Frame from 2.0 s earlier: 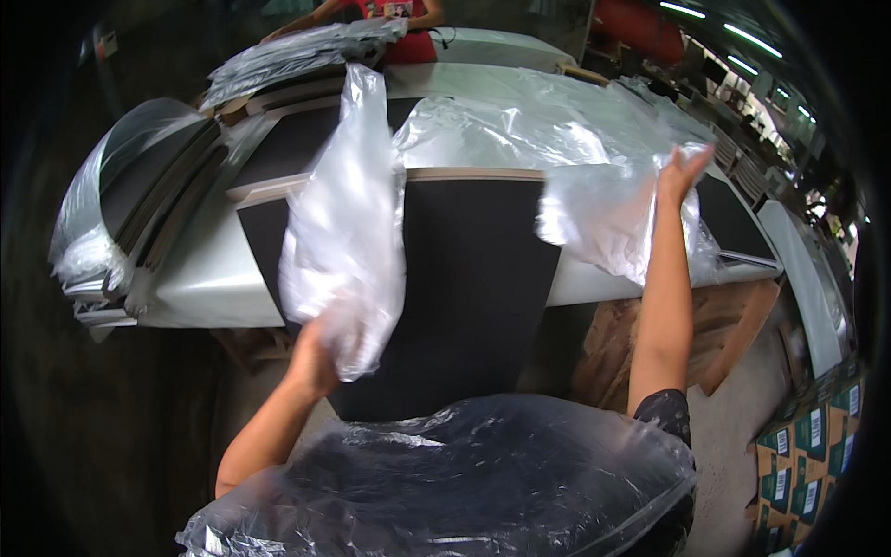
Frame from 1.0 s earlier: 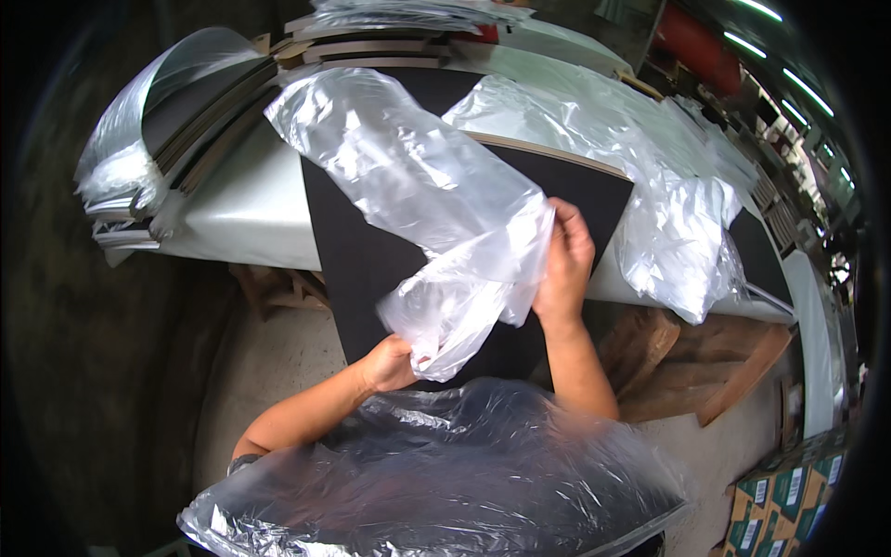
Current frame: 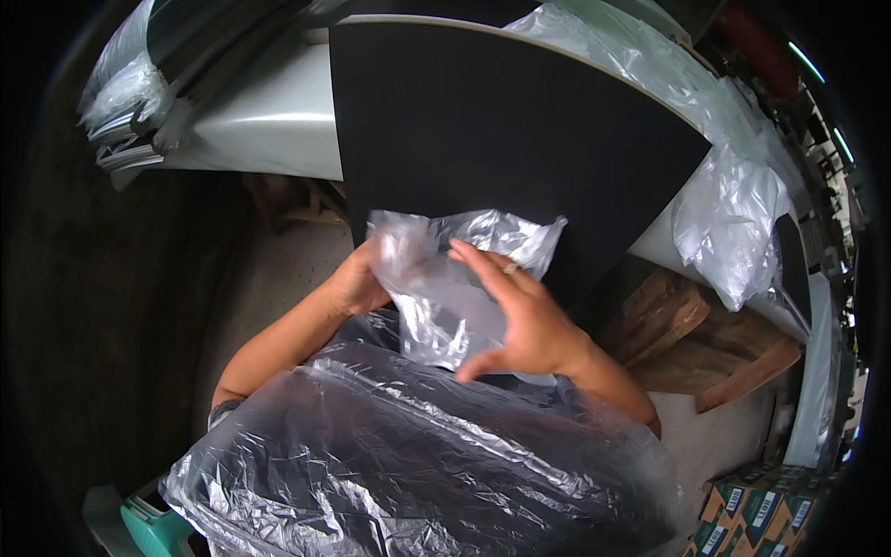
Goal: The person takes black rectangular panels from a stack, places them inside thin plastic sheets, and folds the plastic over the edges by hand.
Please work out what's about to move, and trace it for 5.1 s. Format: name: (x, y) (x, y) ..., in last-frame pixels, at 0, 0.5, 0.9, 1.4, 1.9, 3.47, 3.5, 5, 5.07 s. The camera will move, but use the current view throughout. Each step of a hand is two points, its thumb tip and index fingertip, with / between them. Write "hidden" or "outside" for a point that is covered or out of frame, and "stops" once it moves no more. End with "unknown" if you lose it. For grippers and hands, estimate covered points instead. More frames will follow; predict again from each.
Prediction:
clear plastic bag: (452, 278) (478, 239) (482, 263) (488, 271) (494, 271) (478, 263) (484, 260) (646, 157) (645, 163)
black panel with white back: (487, 167) (487, 167) (487, 167) (487, 167) (487, 167) (487, 167) (487, 167) (561, 179) (577, 178)
left hand: (397, 241)/(422, 239) (407, 345)/(422, 323) (480, 247)/(476, 252) (483, 256)/(479, 260) (488, 257)/(486, 264) (324, 169)/(361, 173) (324, 180)/(359, 186) (335, 241)/(351, 243) (365, 243)/(391, 240)
right hand: (480, 318)/(483, 256) (599, 204)/(588, 183) (555, 263)/(533, 242) (538, 262)/(537, 246) (529, 266)/(522, 257) (614, 307)/(605, 287) (609, 311)/(601, 289) (629, 320)/(624, 340) (627, 324)/(621, 344)

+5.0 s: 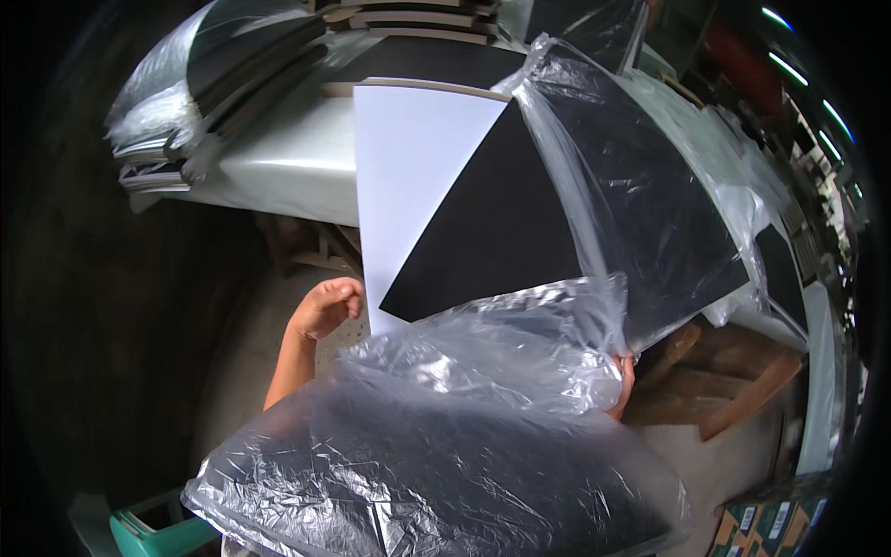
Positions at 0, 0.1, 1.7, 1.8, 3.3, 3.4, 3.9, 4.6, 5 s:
clear plastic bag: (626, 195) (627, 200) (457, 447) stops
clear plastic bag: (494, 348) (485, 354) (544, 293) (536, 293) (546, 296) (480, 282) (534, 302) (487, 186) (493, 200)
black panel with white back: (550, 223) (564, 220) (459, 442) stops
black panel with white back: (411, 174) (411, 174) (411, 174) (411, 174) (411, 174) (411, 174) (411, 174) (481, 237) (489, 243)
left hand: (349, 280)/(363, 283) (377, 281)/(399, 280) (484, 297)/(481, 274) (487, 299)/(484, 278) (401, 291)/(409, 294) (338, 195)/(364, 206) (345, 296)/(387, 289) (312, 167)/(340, 119) (333, 199)/(349, 198)
right hand: (620, 347)/(616, 366) (618, 351)/(614, 370) (528, 270)/(478, 223) (523, 271)/(477, 228) (648, 268)/(634, 267) (618, 307)/(603, 307) (710, 301)/(697, 248) (682, 235)/(678, 205) (653, 285)/(648, 281)

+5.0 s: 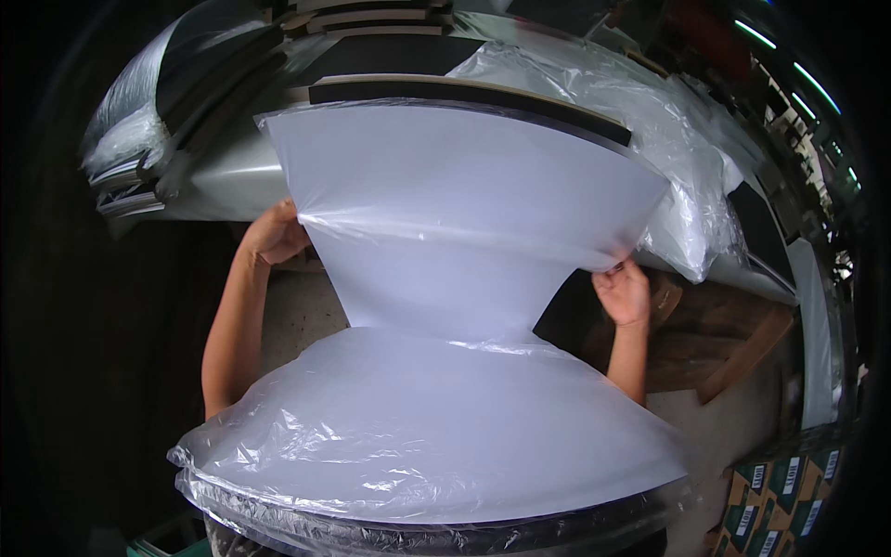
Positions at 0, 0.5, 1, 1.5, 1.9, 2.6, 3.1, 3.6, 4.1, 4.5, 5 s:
clear plastic bag: (459, 181) (450, 218) (460, 227) (458, 234) (448, 240) (421, 458) (411, 462) (427, 472) (432, 481) (437, 469) (501, 439)
black panel with white back: (459, 223) (450, 218) (461, 221) (458, 228) (448, 234) (421, 458) (411, 461) (427, 472) (432, 481) (437, 469) (501, 439)
left hand: (306, 194)/(321, 192) (330, 325)/(332, 329) (344, 455)/(409, 436) (371, 340)/(364, 327) (346, 325)/(338, 329) (338, 354)/(333, 355) (296, 376)/(331, 392) (360, 340)/(354, 332) (344, 320)/(347, 327) (326, 307)/(330, 306) (334, 464)/(431, 441)
right hand: (629, 252)/(624, 249) (546, 344)/(542, 346) (650, 450)/(567, 455) (542, 337)/(545, 329) (541, 340)/(543, 340) (633, 435)/(607, 429) (526, 381)/(507, 379) (532, 346)/(531, 333) (533, 342)/(531, 341) (577, 327)/(582, 324) (686, 178)/(712, 154)

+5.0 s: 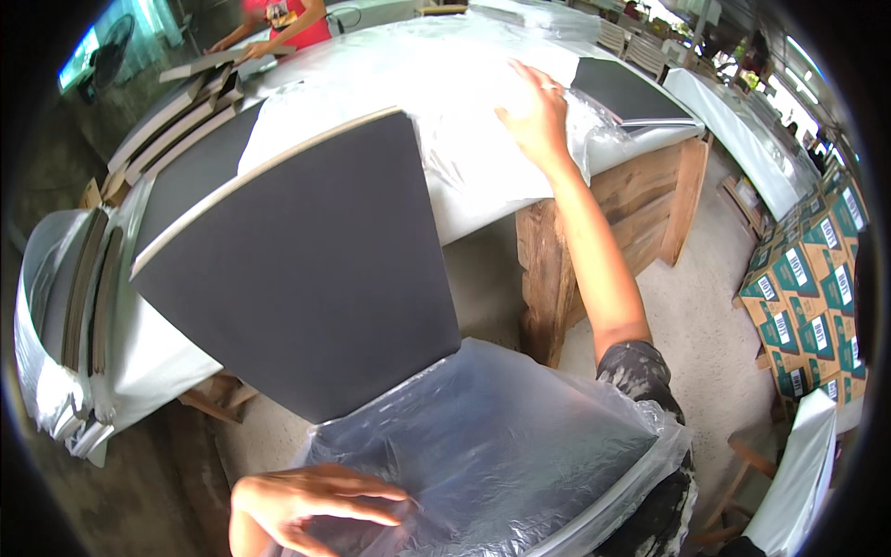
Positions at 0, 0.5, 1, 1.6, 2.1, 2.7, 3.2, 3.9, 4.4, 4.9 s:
clear plastic bag: (487, 453) (444, 478) (365, 514) stops
clear plastic bag: (487, 118) (493, 83) (257, 277) (305, 353) (323, 351) (256, 391) (253, 409) (308, 355) (365, 341) (346, 399)
black panel with white back: (487, 453) (444, 478) (365, 514) stops
right hand: (501, 105)/(512, 63) (523, 21)/(519, 20) (326, 392)/(291, 372) (338, 338)/(318, 280) (446, 314)/(437, 299) (304, 427)/(258, 331) (305, 377)/(282, 315) (341, 268)/(343, 261) (494, 236)/(490, 223) (370, 362)/(342, 296)

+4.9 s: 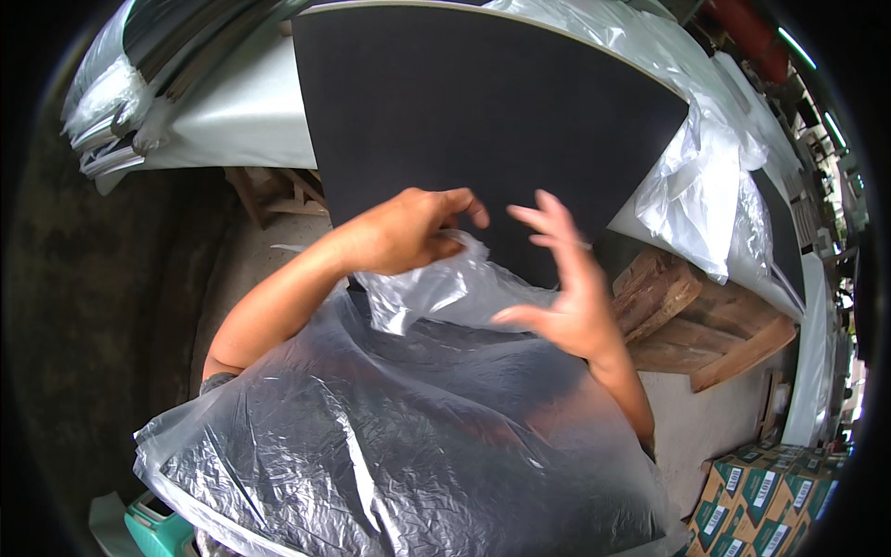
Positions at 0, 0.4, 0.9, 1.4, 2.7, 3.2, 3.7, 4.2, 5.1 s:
clear plastic bag: (439, 285) (459, 257) (474, 254) (467, 271) (461, 275) (460, 281) (456, 287) (457, 286) (496, 275)
left hand: (454, 252)/(471, 224) (454, 236)/(455, 198) (466, 259)/(452, 251) (458, 287)/(462, 268) (456, 261)/(450, 215) (462, 228)/(461, 243) (464, 232)/(459, 242) (471, 224)/(469, 243) (379, 283)/(379, 278)
right hand: (514, 276)/(547, 199) (538, 198)/(504, 203) (602, 195)/(543, 173) (520, 231)/(506, 220) (521, 234)/(528, 228) (504, 240)/(497, 229) (500, 236)/(493, 232) (512, 227)/(507, 232) (637, 217)/(623, 224)

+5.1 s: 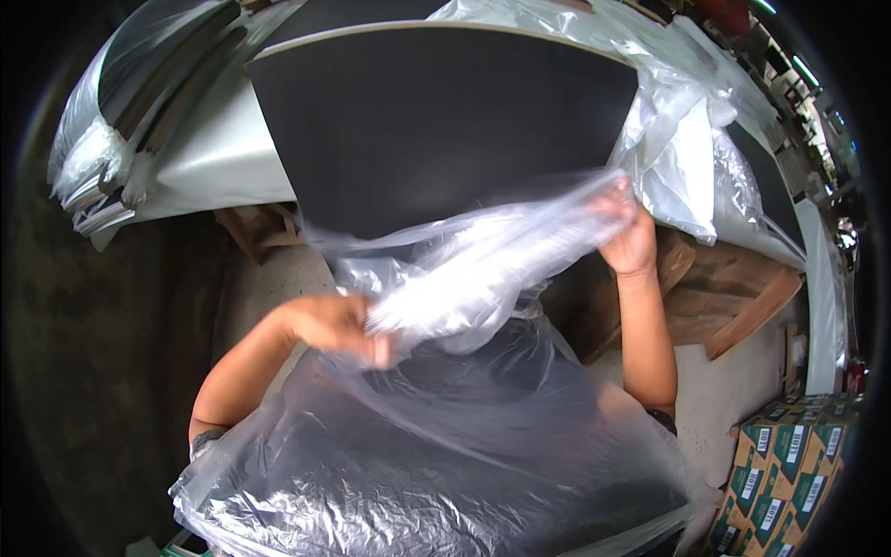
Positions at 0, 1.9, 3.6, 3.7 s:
clear plastic bag: (473, 272) (441, 98) (424, 249) (428, 225)
clear plastic bag: hidden (492, 238) (461, 332) (462, 321)
black panel with white back: (439, 146) (427, 175) (423, 248) (427, 224)
left hand: (364, 296)/(367, 292) (241, 147)/(259, 98) (343, 275)/(352, 267) (342, 279)/(350, 272)
right hand: (607, 191)/(593, 200) (660, 144)/(646, 87) (531, 264)/(536, 249) (534, 266)/(538, 251)

